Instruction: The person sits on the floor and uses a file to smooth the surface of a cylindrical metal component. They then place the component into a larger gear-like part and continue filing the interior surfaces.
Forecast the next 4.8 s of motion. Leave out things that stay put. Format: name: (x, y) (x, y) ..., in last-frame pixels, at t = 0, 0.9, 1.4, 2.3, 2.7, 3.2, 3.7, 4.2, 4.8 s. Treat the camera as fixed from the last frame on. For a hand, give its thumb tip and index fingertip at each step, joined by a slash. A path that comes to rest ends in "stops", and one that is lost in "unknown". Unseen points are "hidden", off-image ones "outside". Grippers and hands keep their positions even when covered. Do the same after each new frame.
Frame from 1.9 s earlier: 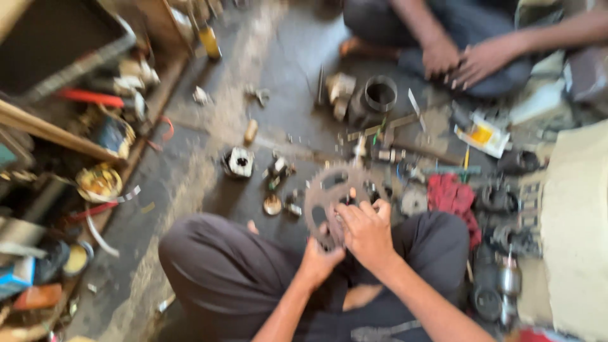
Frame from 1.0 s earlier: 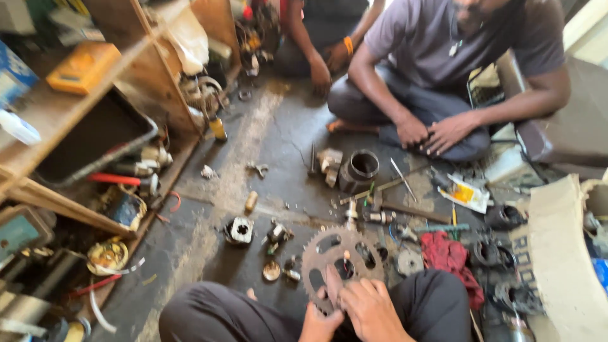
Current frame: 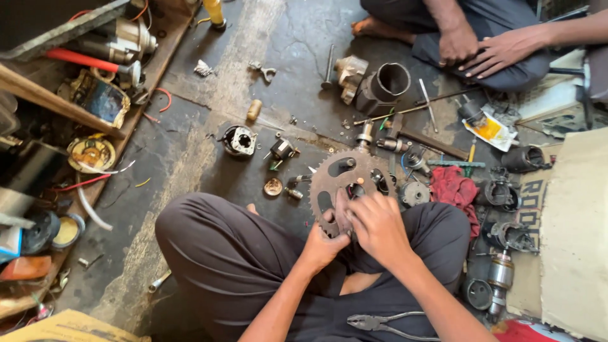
small cylindrical metal piece: hidden hidden hidden (379, 204) (398, 234) (350, 226) (349, 227) hidden hidden
right hand: (351, 219)/(349, 209) (344, 207)/(339, 195) (347, 215)/(342, 203) (379, 207)/(372, 202) (407, 240)/(396, 233) (352, 228)/(351, 219) (354, 233)/(350, 222) (350, 222)/(348, 211) (356, 218)/(354, 206)

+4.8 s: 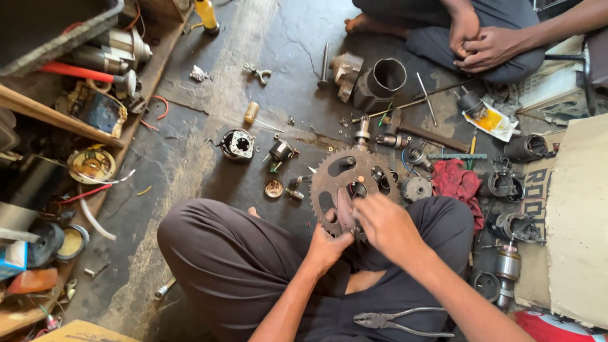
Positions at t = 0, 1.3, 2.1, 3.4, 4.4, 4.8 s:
left hand: (353, 232)/(348, 221) (351, 239)/(347, 225) (354, 237)/(351, 223) (354, 225)/(351, 209) (352, 232)/(350, 212) (350, 230)/(346, 221)
right hand: (359, 217)/(356, 205) (351, 216)/(344, 200) (357, 225)/(354, 212) (343, 209)/(339, 193) (346, 221)/(342, 210) (388, 188)/(379, 189)

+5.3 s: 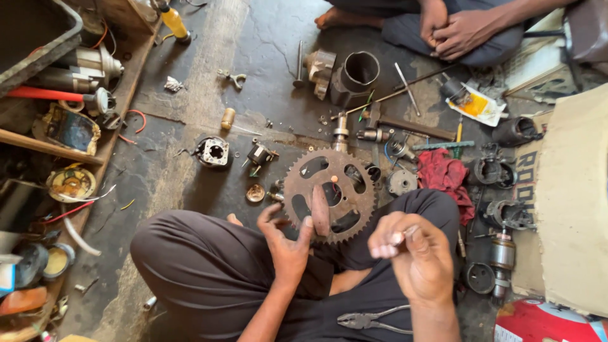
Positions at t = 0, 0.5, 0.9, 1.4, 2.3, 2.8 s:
reddish-brown oblong filing stone: (320, 210) (263, 171) (271, 124) stops
small cylindrical metal piece: (399, 237) (420, 263) (417, 272) hidden hidden (409, 222)
round black metal cap: (373, 174) (373, 174) (373, 174) (373, 174) (400, 185) (333, 228)
left hand: (308, 219)/(280, 206) (266, 182)/(252, 190) (263, 133)/(257, 130) (271, 161)/(275, 140) (337, 220)/(337, 197) (346, 237)/(351, 206)
right hand: (419, 233)/(398, 246) (432, 248)/(420, 255) (429, 261)/(417, 262) (424, 201)/(431, 197) (387, 193)/(399, 172) (426, 230)/(410, 213)

